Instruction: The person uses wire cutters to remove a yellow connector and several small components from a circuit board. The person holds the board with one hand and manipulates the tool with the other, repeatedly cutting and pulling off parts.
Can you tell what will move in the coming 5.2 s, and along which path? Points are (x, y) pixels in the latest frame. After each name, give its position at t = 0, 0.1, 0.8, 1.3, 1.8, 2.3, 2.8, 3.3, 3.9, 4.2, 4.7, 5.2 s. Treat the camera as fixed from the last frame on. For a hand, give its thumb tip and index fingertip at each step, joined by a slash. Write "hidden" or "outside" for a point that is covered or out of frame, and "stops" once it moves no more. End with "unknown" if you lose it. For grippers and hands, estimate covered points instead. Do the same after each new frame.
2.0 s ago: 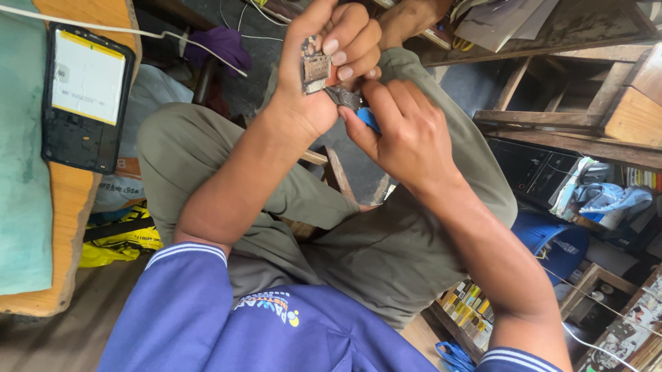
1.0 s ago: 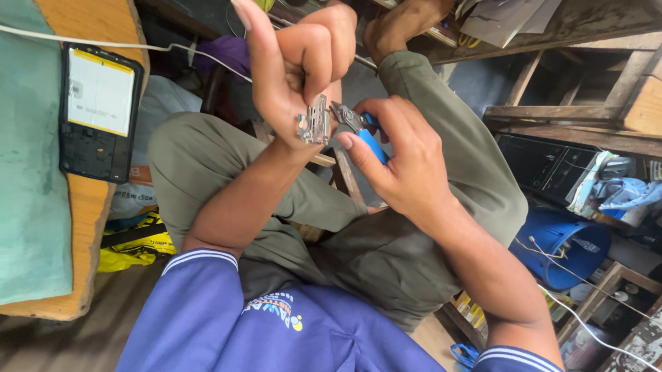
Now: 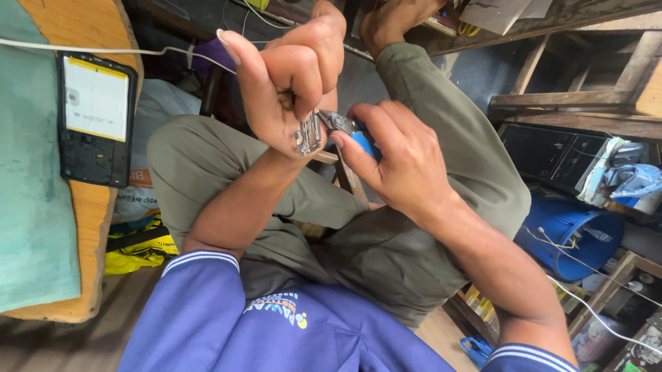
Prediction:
phone circuit board: (308, 132) (306, 133) (293, 122) (297, 108) (297, 104) (292, 113) (295, 118) (298, 126) (296, 110) (298, 105) (307, 105) (313, 97)
blue-handled wire cutters: (354, 132) (353, 132) (350, 130) (352, 127) (343, 146) (358, 129) (353, 130) (351, 131) (359, 128) stops
left hand: (219, 52)/(292, 107) (218, 47)/(290, 106) (226, 25)/(291, 90) outside/(297, 83) outside/(298, 86) outside/(284, 83) outside/(289, 91) (227, 16)/(291, 97) outside/(296, 84) outside/(302, 82) outside/(310, 83) (314, 3)/(318, 77)
right hand: (335, 139)/(354, 118) (336, 140)/(353, 118) (329, 137)/(352, 100) (335, 133)/(356, 110) (351, 131)/(337, 164) (340, 141)/(356, 111) (330, 142)/(353, 101) (334, 136)/(356, 104) (337, 136)/(361, 92) (343, 132)/(367, 84) (338, 133)/(365, 96) (348, 128)/(367, 95)

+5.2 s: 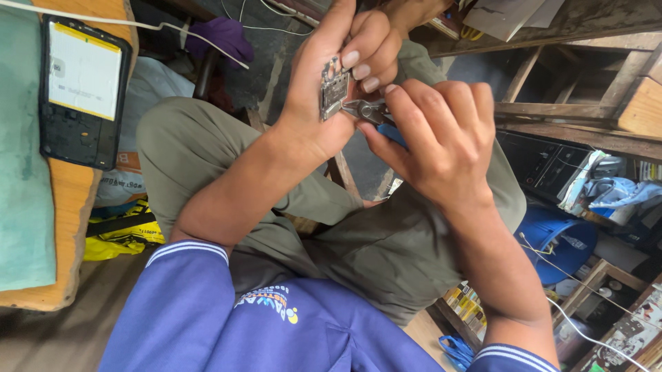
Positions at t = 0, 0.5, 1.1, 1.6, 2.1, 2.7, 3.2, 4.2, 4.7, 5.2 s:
phone circuit board: (334, 88) (331, 88) (334, 91) (335, 95) (334, 89) (332, 86) (325, 106) (338, 129) (340, 133) (342, 137)
blue-handled wire cutters: (381, 119) (382, 120) (384, 122) (383, 122) (378, 117) (379, 114) (383, 134) stops
left hand: outside/(342, 67) outside/(337, 70) outside/(341, 72) outside/(344, 74) outside/(344, 65) outside/(337, 69) outside/(321, 76) (242, 31)/(323, 100) (232, 65)/(323, 105) (223, 81)/(320, 111)
right hand: (367, 123)/(394, 90) (367, 128)/(385, 102) (364, 131)/(392, 94) (362, 129)/(391, 94) (366, 122)/(390, 91) (365, 121)/(379, 104) (360, 141)/(388, 105) (361, 138)/(391, 109) stops

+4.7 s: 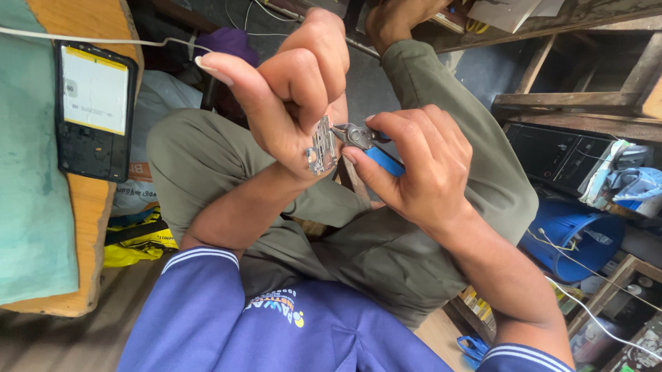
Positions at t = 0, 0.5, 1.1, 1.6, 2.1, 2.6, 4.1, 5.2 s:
phone circuit board: (322, 145) (323, 148) (322, 147) (323, 147) (325, 148) (304, 103) (354, 86) (371, 90)
blue-handled wire cutters: (371, 144) (372, 144) (373, 144) (373, 145) (371, 145) (382, 139) (389, 129) (402, 138)
left hand: (209, 86)/(306, 118) (201, 102)/(303, 123) (197, 95)/(299, 121) (205, 98)/(303, 122) (204, 103)/(304, 121) outside/(306, 69) outside/(354, 91) outside/(360, 99)
right hand: (347, 149)/(376, 123) (347, 148)/(380, 122) (348, 149)/(380, 120) (347, 149)/(379, 123) (346, 148)/(379, 121) (359, 141)/(392, 101) (376, 132)/(398, 93) (374, 145)/(411, 107)

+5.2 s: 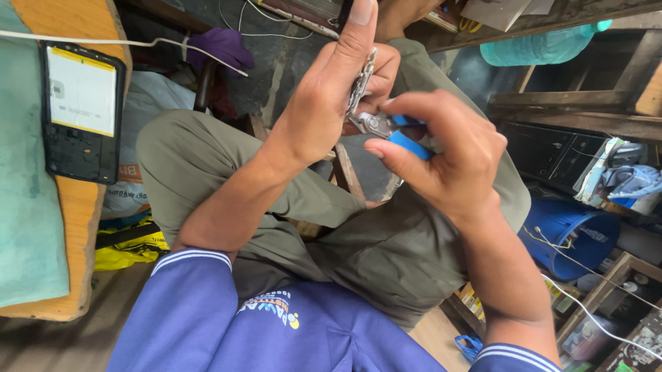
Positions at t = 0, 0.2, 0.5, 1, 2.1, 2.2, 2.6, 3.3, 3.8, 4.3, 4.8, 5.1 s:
phone circuit board: (361, 83) (349, 84) (327, 90) (326, 90) (330, 96) (332, 96) (336, 95) (337, 85) (338, 86) (366, 82) (343, 73) (346, 72)
blue-handled wire cutters: (394, 132) (384, 132) (382, 122) (379, 133) (384, 135) (384, 136) (383, 133) (382, 132) (364, 136) (400, 122) (388, 118) (390, 113)
left hand: outside/(351, 92) outside/(345, 89) outside/(336, 88) outside/(333, 83) outside/(336, 84) (293, 1)/(336, 85) (302, 6)/(338, 85) outside/(336, 82) outside/(350, 82) (358, 17)/(405, 50) (310, 2)/(375, 37) (305, 12)/(376, 35)
right hand: (366, 140)/(402, 101) (367, 143)/(402, 111) (392, 131)/(400, 114) (349, 146)/(404, 110) (354, 148)/(407, 111) (352, 149)/(406, 112) (352, 145)/(405, 110) (360, 142)/(398, 116) (377, 141)/(384, 129) (375, 133)/(417, 112) (369, 131)/(408, 101) (365, 124)/(413, 95)

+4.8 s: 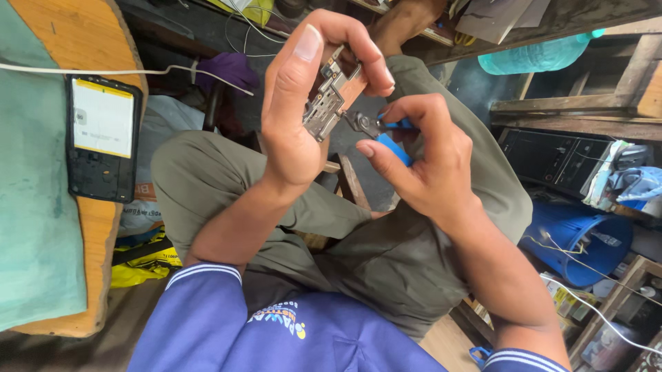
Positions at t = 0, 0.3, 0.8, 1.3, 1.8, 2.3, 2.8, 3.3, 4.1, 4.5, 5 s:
phone circuit board: (332, 95) (335, 94) (335, 94) (329, 94) (332, 93) (326, 85) (328, 102) (340, 116) (333, 120) (324, 102) (327, 105)
left hand: (299, 37)/(360, 62) (295, 46)/(360, 61) (271, 32)/(362, 59) (273, 28)/(357, 57) (285, 42)/(355, 54) (275, 29)/(346, 47) (278, 102)/(335, 57) (329, 142)/(358, 79) (285, 146)/(345, 76) (234, 94)/(341, 63) (244, 101)/(332, 67)
right hand: (363, 144)/(398, 116) (359, 139)/(400, 110) (362, 135)/(394, 118) (362, 134)/(386, 121) (357, 135)/(393, 113) (371, 130)/(407, 109) (358, 139)/(397, 110) (360, 140)/(397, 113) (361, 148)/(388, 123) (365, 147)/(393, 124) (359, 140)/(397, 111)

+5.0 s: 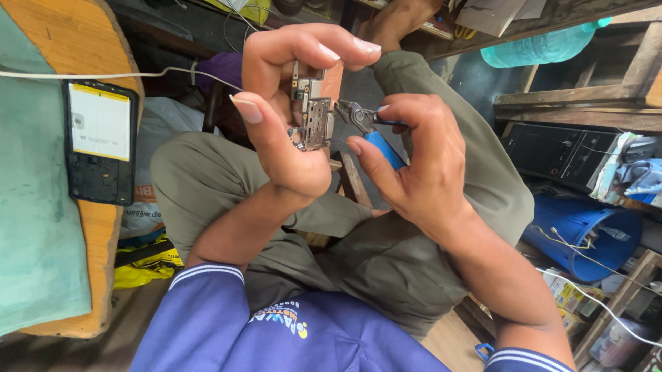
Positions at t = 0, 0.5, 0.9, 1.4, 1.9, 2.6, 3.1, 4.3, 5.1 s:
phone circuit board: (316, 105) (314, 99) (313, 87) (320, 87) (325, 89) (327, 83) (320, 83) (333, 78) (331, 102)
blue-handled wire cutters: (373, 127) (370, 135) (370, 126) (373, 120) (361, 123) (372, 117) (373, 108) (402, 110) (370, 131)
left hand: (229, 104)/(320, 67) (217, 70)/(333, 59) (225, 19)/(335, 50) (230, 36)/(335, 54) (255, 12)/(357, 52) (259, 9)/(351, 50) (270, 9)/(352, 45) (276, 1)/(357, 44) (311, 43)/(358, 80)
right hand: (353, 140)/(390, 109) (361, 143)/(382, 129) (356, 137)/(386, 113) (353, 133)/(394, 104) (366, 130)/(380, 126) (353, 127)/(389, 104) (383, 116)/(390, 113) (383, 114)/(407, 77) (364, 137)/(363, 109)

